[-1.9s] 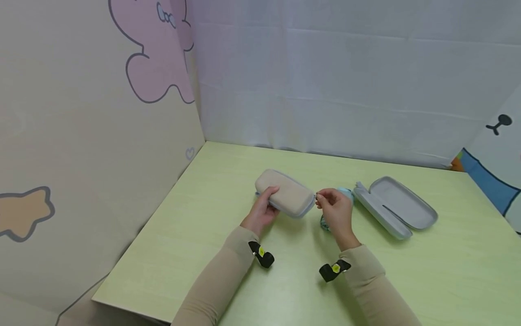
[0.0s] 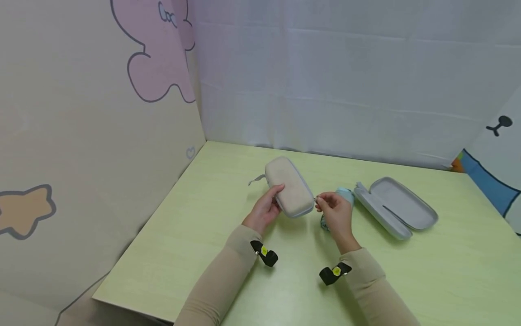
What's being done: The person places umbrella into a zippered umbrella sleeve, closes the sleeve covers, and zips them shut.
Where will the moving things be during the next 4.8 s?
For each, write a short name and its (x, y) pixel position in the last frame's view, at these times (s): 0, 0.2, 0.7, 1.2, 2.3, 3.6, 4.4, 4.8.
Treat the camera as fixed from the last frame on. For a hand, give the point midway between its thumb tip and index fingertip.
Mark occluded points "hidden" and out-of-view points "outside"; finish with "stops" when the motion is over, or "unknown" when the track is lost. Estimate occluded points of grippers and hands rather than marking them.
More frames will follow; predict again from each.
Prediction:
cream zippered umbrella case: (290, 187) (291, 188) (292, 190) (294, 193) (296, 197) (300, 207) (303, 197) (307, 193)
left hand: (282, 185) (283, 186) (284, 188) (287, 191) (290, 194) (295, 205) (287, 194) (283, 189)
right hand: (317, 198) (317, 198) (317, 197) (317, 196) (317, 197) (323, 195) (331, 194) (331, 193)

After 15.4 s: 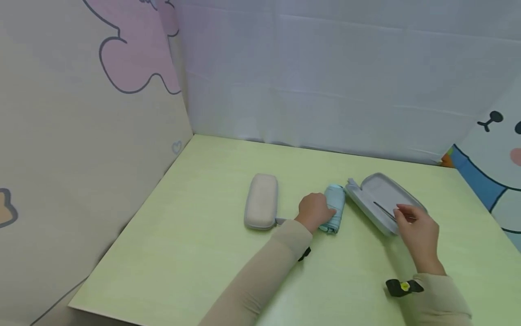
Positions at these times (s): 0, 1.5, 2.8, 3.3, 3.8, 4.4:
light blue folded umbrella: (332, 208) (331, 210) (326, 196) (328, 195) (330, 193) (338, 192)
left hand: (328, 212) (326, 211) (323, 200) (325, 199) (327, 196) (334, 194)
right hand: (396, 208) (427, 215) (425, 218) (420, 221) (415, 222) (411, 222)

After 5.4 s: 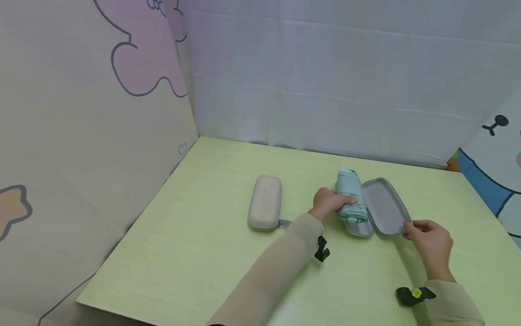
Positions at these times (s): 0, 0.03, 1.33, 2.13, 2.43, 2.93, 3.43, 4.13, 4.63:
light blue folded umbrella: (351, 196) (351, 196) (349, 208) stops
blue-gray zippered umbrella case: (373, 209) (373, 209) (370, 209) (370, 209) (371, 209) (370, 209) (369, 209) (365, 207) (359, 207)
left hand: (347, 198) (347, 199) (347, 208) (346, 207) (344, 205) (343, 209) (337, 202) (333, 197) (332, 196)
right hand: (407, 224) (407, 224) (403, 226) (403, 226) (403, 226) (403, 227) (402, 218) (385, 213) (371, 213)

